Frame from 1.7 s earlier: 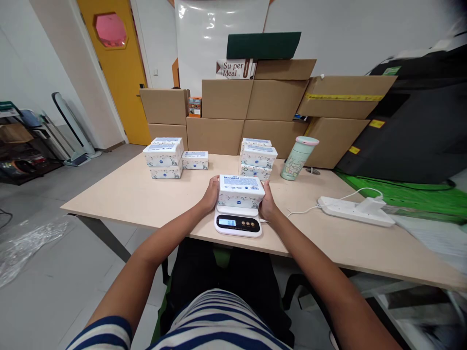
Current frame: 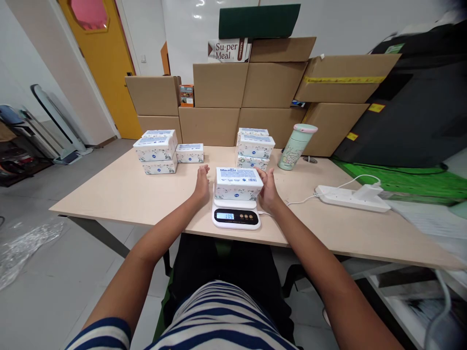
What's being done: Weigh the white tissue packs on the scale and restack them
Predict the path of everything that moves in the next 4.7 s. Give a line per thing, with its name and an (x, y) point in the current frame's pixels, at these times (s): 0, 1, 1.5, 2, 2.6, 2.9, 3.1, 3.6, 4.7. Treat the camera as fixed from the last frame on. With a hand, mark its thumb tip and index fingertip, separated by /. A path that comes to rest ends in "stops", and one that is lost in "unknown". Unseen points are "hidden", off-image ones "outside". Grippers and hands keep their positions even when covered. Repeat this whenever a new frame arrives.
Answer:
white tissue pack: (239, 183) (239, 183) (254, 153) (250, 167) stops
left hand: (199, 165)/(209, 165) (188, 164)/(196, 162) (237, 128)/(246, 129) (239, 156)/(238, 160) (217, 164)/(220, 172) (213, 164)/(218, 174) (210, 162)/(217, 173) (203, 161)/(212, 170) (228, 146)/(237, 155)
right hand: (271, 166)/(253, 167) (281, 169)/(267, 165) (271, 146)/(271, 138) (251, 172)/(259, 160) (253, 174)/(258, 163) (257, 151)/(253, 137) (259, 155)/(251, 139) (263, 159)/(258, 146) (253, 162)/(248, 142)

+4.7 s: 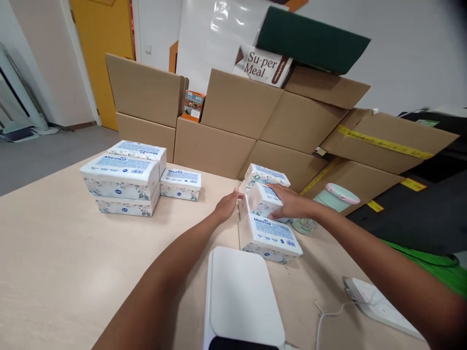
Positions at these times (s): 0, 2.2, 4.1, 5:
white tissue pack: (267, 200) (279, 204) stops
white tissue pack: (180, 184) (180, 184) (180, 184) (213, 176)
left hand: (238, 187)/(245, 198) (244, 195)/(246, 196) (228, 209)/(218, 192) (192, 219)/(195, 211)
right hand: (267, 217)/(260, 185) (274, 165)/(273, 164) (285, 257)/(284, 231) (215, 200)/(204, 158)

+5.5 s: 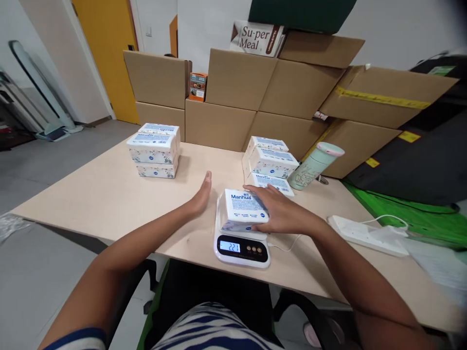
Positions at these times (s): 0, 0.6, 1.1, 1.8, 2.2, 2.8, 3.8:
right hand: (252, 230)/(239, 190) (248, 227)/(240, 194) (248, 220)/(239, 195) (247, 222)/(238, 198) (294, 194)/(289, 173) (319, 197)/(329, 181) (313, 198)/(328, 186)

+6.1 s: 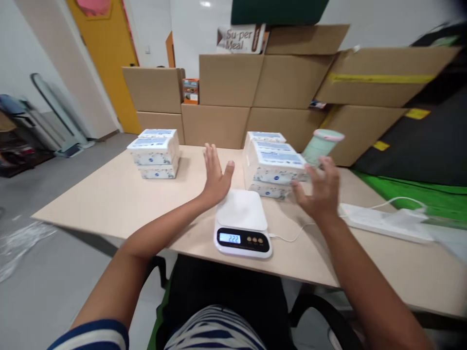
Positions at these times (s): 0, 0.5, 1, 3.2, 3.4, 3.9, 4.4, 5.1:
white tissue pack: (152, 151) (152, 151) (166, 167) (246, 200) (246, 200) (246, 200) (246, 200) (202, 148)
left hand: (233, 159)/(215, 142) (107, 145)/(132, 148) (105, 174)/(149, 167) (210, 195)/(208, 177) (209, 195)/(207, 178) (208, 195)/(207, 177) (205, 190)/(204, 172) (195, 185)/(197, 184)
right hand: (288, 185)/(297, 169) (178, 163)/(197, 143) (188, 208)/(188, 159) (302, 188)/(338, 173) (303, 189)/(340, 174) (303, 191)/(338, 174) (302, 193)/(341, 170) (210, 165)/(184, 137)

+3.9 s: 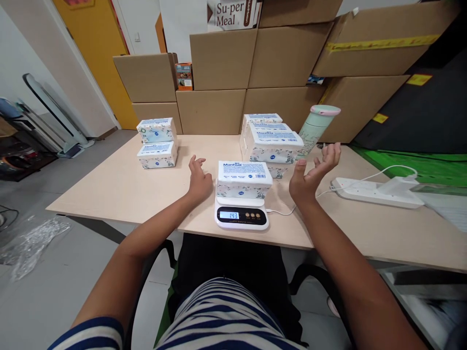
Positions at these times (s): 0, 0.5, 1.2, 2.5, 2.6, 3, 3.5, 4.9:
white tissue pack: (244, 180) (244, 180) (198, 133) (227, 145) stops
white tissue pack: (156, 129) (156, 129) (156, 129) (156, 129) (156, 129) (154, 136) (165, 120) (240, 177)
left hand: (208, 179)/(206, 161) (205, 173)/(202, 156) (196, 171)/(197, 170) (197, 174)/(197, 171) (197, 174)/(197, 171) (199, 176)/(197, 173) (196, 175)/(197, 171) (206, 161)/(226, 158)
right hand: (299, 165)/(332, 145) (296, 166)/(333, 139) (208, 149)/(180, 123) (228, 154)/(216, 138) (220, 156)/(211, 135) (166, 145)/(162, 120) (195, 140)/(177, 99) (269, 165)/(246, 159)

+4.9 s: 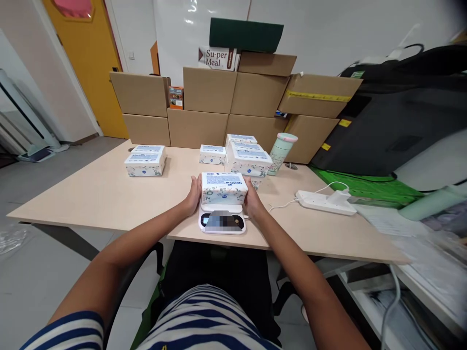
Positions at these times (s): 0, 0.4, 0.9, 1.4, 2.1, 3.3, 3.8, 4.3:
white tissue pack: (223, 188) (225, 189) (225, 191) (225, 190) (224, 189) (222, 189) (217, 185) (193, 147)

